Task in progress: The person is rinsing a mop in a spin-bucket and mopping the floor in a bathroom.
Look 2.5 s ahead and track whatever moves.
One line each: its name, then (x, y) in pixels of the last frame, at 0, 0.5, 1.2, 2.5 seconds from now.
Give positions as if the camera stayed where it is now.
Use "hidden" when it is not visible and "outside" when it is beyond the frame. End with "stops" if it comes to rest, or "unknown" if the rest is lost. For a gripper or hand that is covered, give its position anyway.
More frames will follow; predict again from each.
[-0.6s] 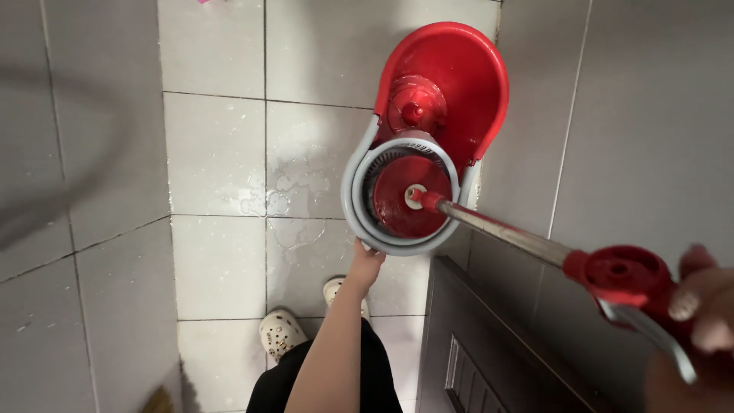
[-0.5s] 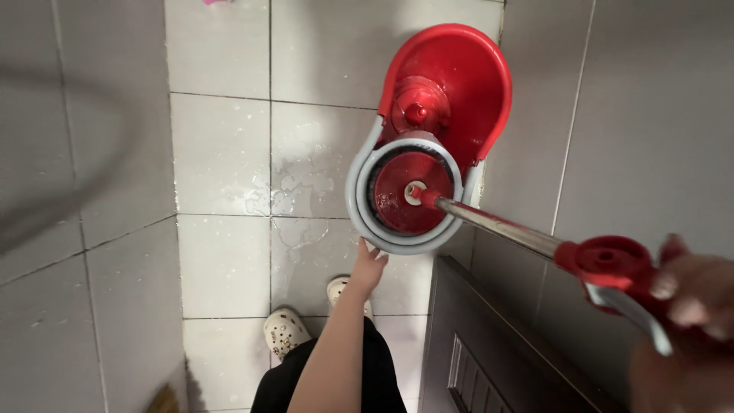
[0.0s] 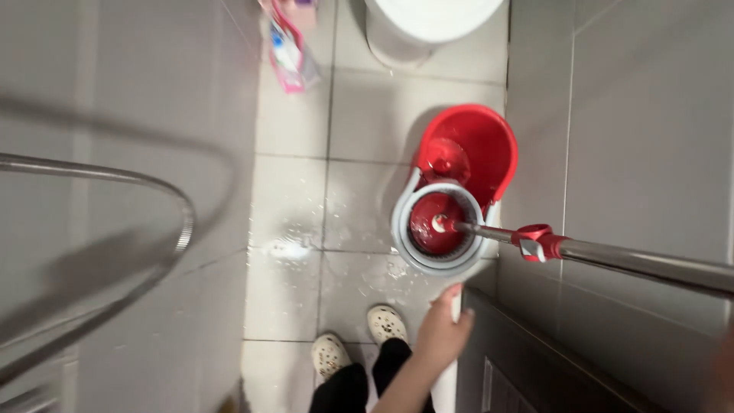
red and grey spin bucket: (454, 186) (454, 186) (584, 158) hidden

